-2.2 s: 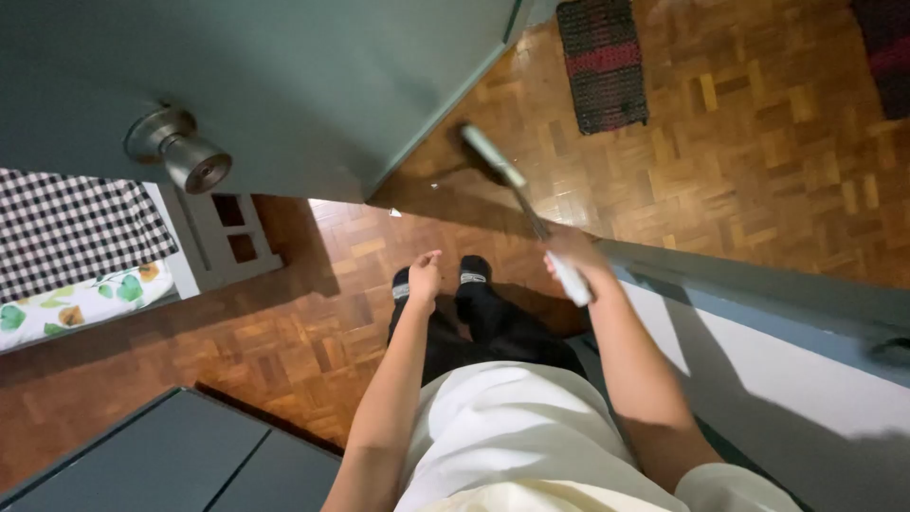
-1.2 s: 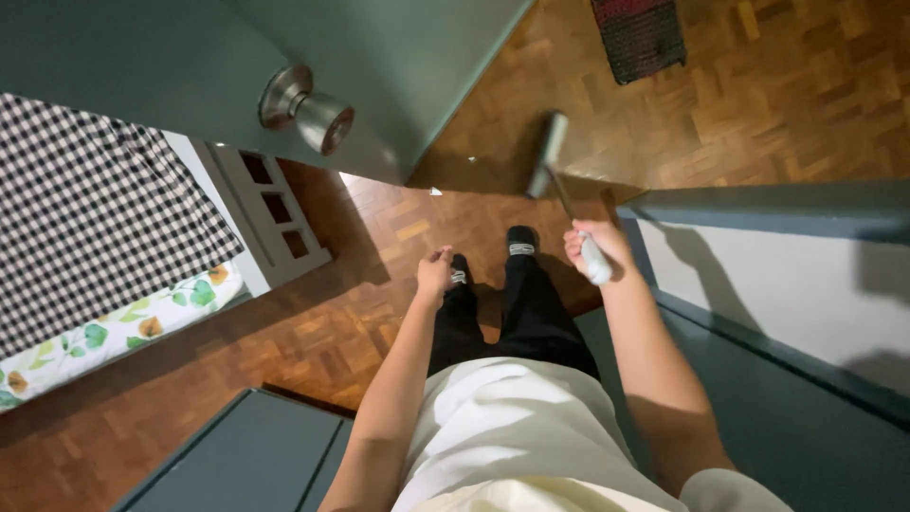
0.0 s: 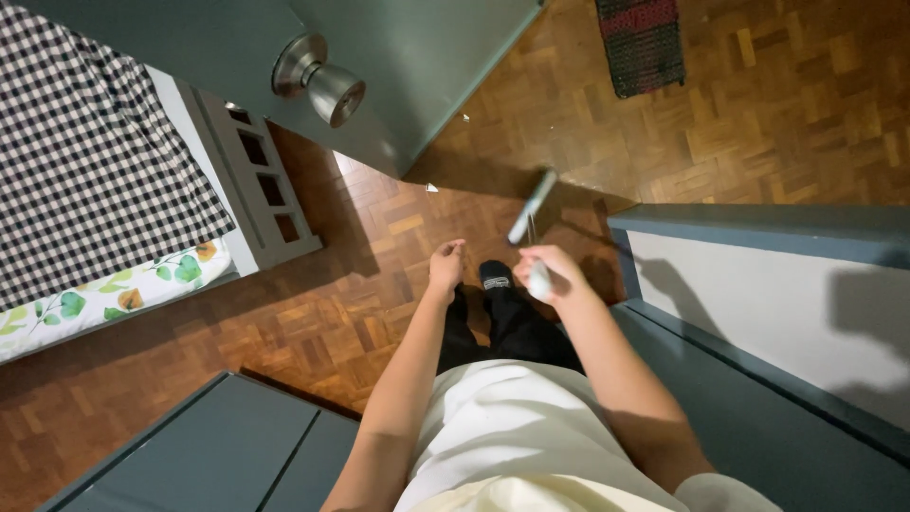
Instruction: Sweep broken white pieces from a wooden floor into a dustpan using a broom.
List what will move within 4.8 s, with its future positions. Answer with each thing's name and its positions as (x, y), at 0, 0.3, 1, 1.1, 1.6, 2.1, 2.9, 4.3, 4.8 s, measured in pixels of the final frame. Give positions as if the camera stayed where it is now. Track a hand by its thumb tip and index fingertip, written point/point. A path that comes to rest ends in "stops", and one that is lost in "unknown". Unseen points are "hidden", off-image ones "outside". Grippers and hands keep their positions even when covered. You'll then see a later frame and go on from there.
broom with white handle: (533, 238) (489, 209) (566, 229) (558, 236) (504, 189) (512, 245) (488, 234) (475, 261) (446, 265)
blue-gray door with metal knob: (341, 57) (341, 57) (341, 57) (341, 57) (341, 57) (341, 57) (341, 57) (374, 28) (393, 7)
left hand: (461, 246)/(464, 243) (451, 251)/(456, 251) (455, 245)/(460, 245) (459, 244)/(462, 244) (457, 241)/(461, 243) (438, 246)/(442, 245) (430, 254)/(433, 254) (311, 141)/(307, 126) (332, 153)/(322, 131)
right hand: (524, 251)/(536, 252) (490, 233)/(502, 234) (545, 244)/(556, 249) (527, 250)/(536, 254) (517, 218)/(526, 217) (487, 263)/(497, 263) (475, 258)/(497, 259) (463, 258)/(470, 249) (448, 258)/(450, 253)

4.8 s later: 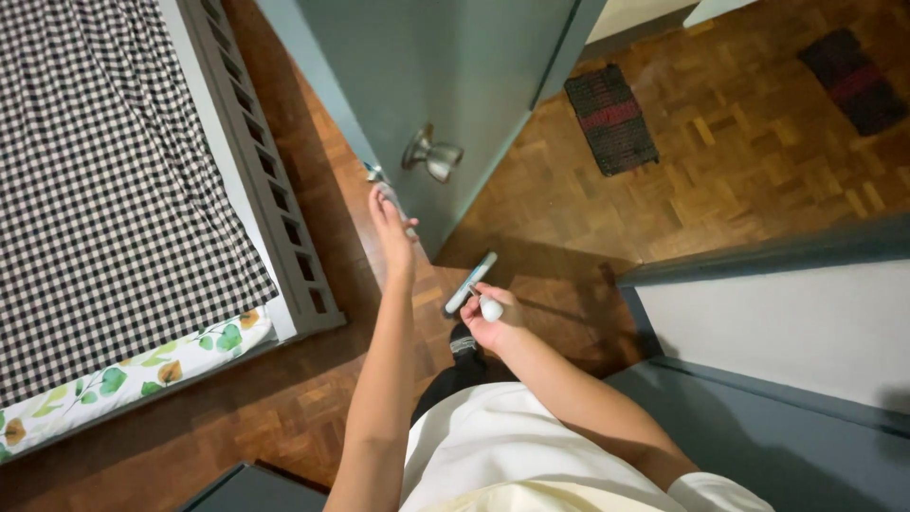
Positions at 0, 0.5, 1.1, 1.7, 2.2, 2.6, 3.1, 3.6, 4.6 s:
broom with white handle: (479, 294) (481, 317) (521, 320) (565, 321) (596, 302) (566, 274) (506, 246) (438, 174) (417, 169)
blue-gray door with metal knob: (434, 92) (495, 110) (709, 137) (805, 152) (716, 180) stops
left hand: (383, 201)/(373, 187) (444, 238)/(440, 221) (516, 216)/(518, 184) (677, 245)/(657, 212) (642, 225)/(632, 215) (559, 284)/(562, 298) (483, 265)/(487, 270) (446, 239)/(450, 243) (431, 235)/(438, 237)
right hand: (481, 287)/(481, 284) (483, 303)/(478, 307) (531, 306)/(526, 314) (562, 300)/(563, 309) (589, 285)/(589, 290) (555, 299)/(553, 290) (484, 265)/(501, 258) (447, 189)/(454, 185) (431, 177)/(439, 178)

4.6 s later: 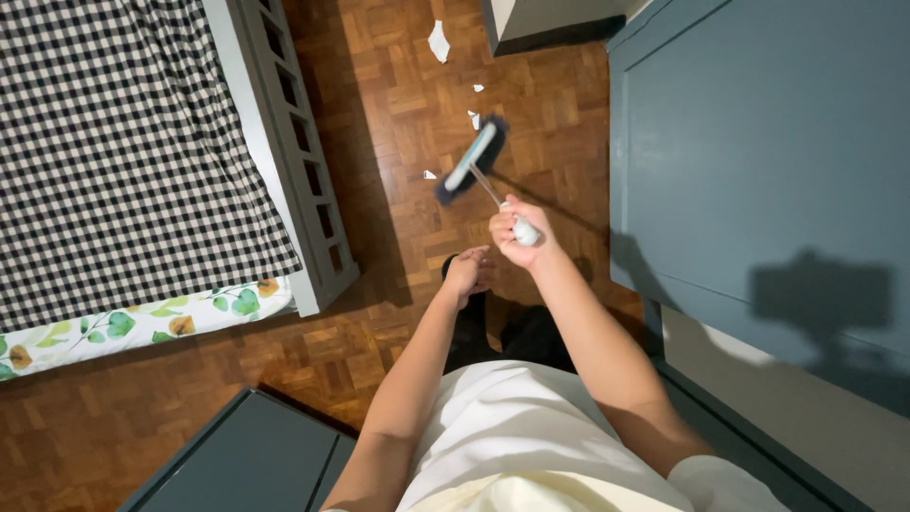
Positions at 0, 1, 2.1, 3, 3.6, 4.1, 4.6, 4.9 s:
broom with white handle: (489, 189) (459, 224) (473, 135) (471, 124) (435, 186) (438, 97) (457, 131) (482, 75)
left hand: (482, 252)/(487, 249) (463, 235)/(471, 239) (470, 209)/(480, 211) (472, 212)/(483, 214) (445, 194)/(458, 195) (454, 215)/(466, 216) (445, 202)/(457, 203) (451, 207)/(462, 207)
right hand: (504, 203)/(513, 206) (500, 233)/(491, 227) (512, 155)/(500, 142) (511, 146)/(502, 124) (480, 188)/(470, 185) (474, 117)/(468, 113) (517, 121)/(500, 122) (527, 69)/(519, 62)

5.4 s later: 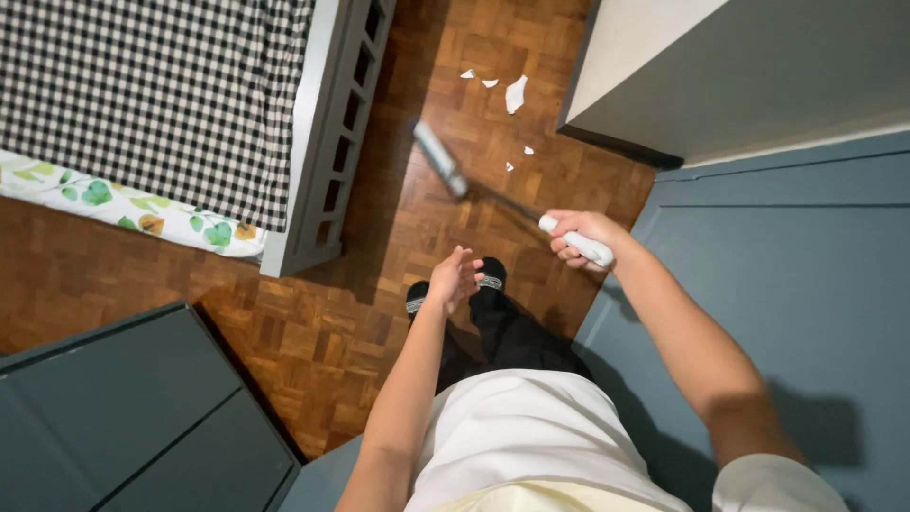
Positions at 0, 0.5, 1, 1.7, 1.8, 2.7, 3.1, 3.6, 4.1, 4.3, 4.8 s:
broom with white handle: (508, 202) (532, 202) (500, 208) (518, 215) (517, 199) (544, 192) (538, 193) (595, 265) (564, 211) (602, 226) (606, 226)
left hand: (457, 246)/(468, 250) (466, 246)/(476, 250) (468, 248)/(477, 251) (459, 248)/(467, 251) (460, 249)/(466, 252) (473, 239)/(479, 242) (480, 240)/(485, 245) (514, 213)/(509, 219) (529, 221)/(524, 225) (527, 212)/(524, 218) (512, 216)/(508, 222)
right hand: (550, 231)/(544, 209) (579, 220)/(572, 208) (509, 237)/(517, 220) (528, 225)/(533, 224) (526, 222)/(530, 209) (558, 223)/(563, 205) (549, 229)/(557, 216) (576, 277)/(579, 286) (560, 229)/(565, 228) (610, 249)/(615, 252) (581, 244)/(595, 241)

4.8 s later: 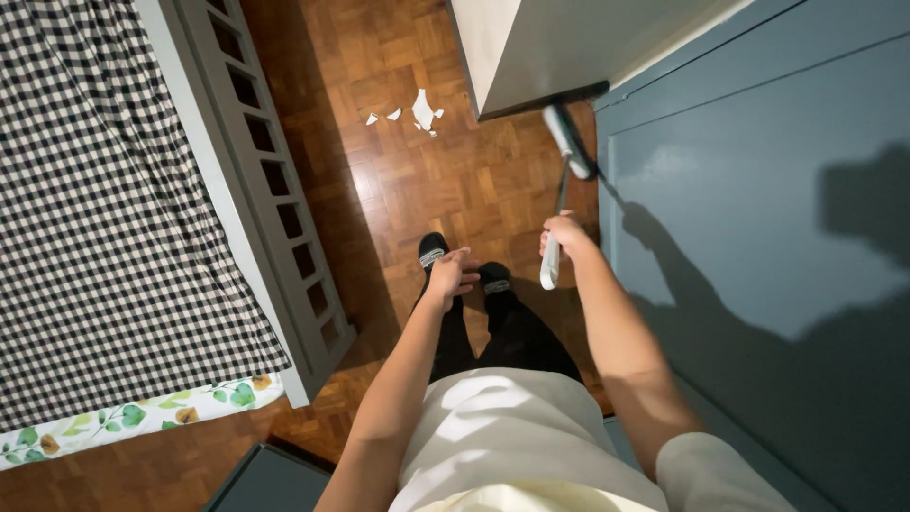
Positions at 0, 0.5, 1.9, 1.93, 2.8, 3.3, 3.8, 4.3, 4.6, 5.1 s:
broom with white handle: (560, 195) (574, 211) (428, 174) (425, 170) (417, 174) (449, 168) (450, 128) (403, 167) (375, 210) (375, 129)
left hand: (464, 250)/(467, 251) (465, 248)/(467, 250) (415, 234)/(422, 238) (412, 233)/(420, 237) (388, 222)/(398, 226) (382, 220)/(394, 223) (410, 198)/(422, 200) (392, 196)/(404, 197) (389, 213)/(396, 213) (381, 210)/(389, 209)
right hand: (546, 225)/(560, 212) (578, 229)/(561, 246) (443, 184)/(452, 186) (442, 180)/(452, 181) (418, 185)/(430, 186) (450, 196)/(463, 182) (455, 151)/(462, 136) (424, 189)/(423, 170) (404, 199)/(410, 195) (394, 142)/(398, 130)

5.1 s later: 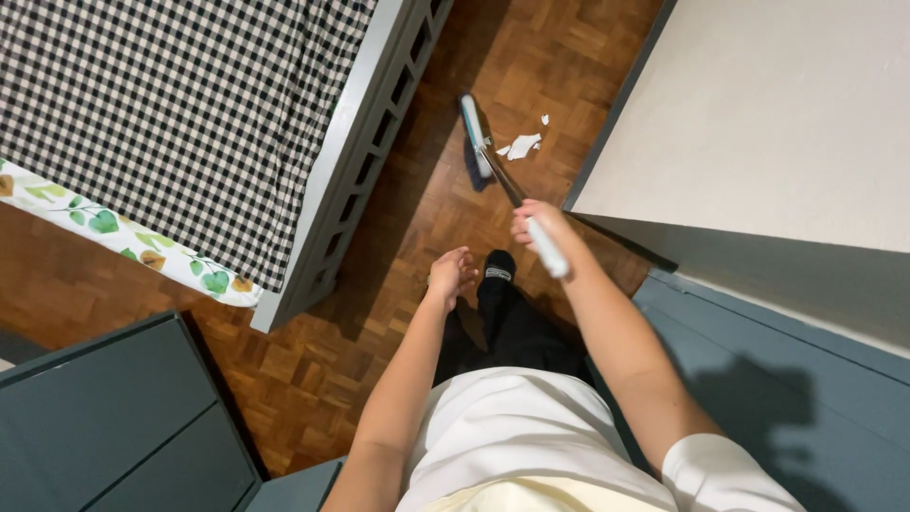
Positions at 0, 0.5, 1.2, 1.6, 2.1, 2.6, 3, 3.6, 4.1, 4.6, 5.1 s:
broom with white handle: (508, 186) (512, 226) (526, 203) (541, 219) (521, 193) (486, 222) (497, 179) (482, 159) (488, 126) (528, 129) (518, 120)
left hand: (463, 250)/(466, 249) (468, 244)/(471, 243) (474, 240)/(478, 240) (479, 236)/(483, 237) (481, 236)/(485, 237) (472, 234)/(474, 234) (470, 227)/(473, 230) (446, 188)/(448, 191) (433, 167)/(436, 170) (447, 153)/(450, 159) (465, 147)/(468, 152)
right hand: (515, 209)/(522, 200) (541, 233)/(543, 228) (530, 229)/(540, 211) (560, 236)/(562, 227) (516, 229)/(529, 207) (506, 226)/(511, 225) (510, 189)/(498, 207) (500, 167)/(510, 170) (485, 148)/(499, 140) (536, 139)/(548, 136) (512, 146)/(527, 138)

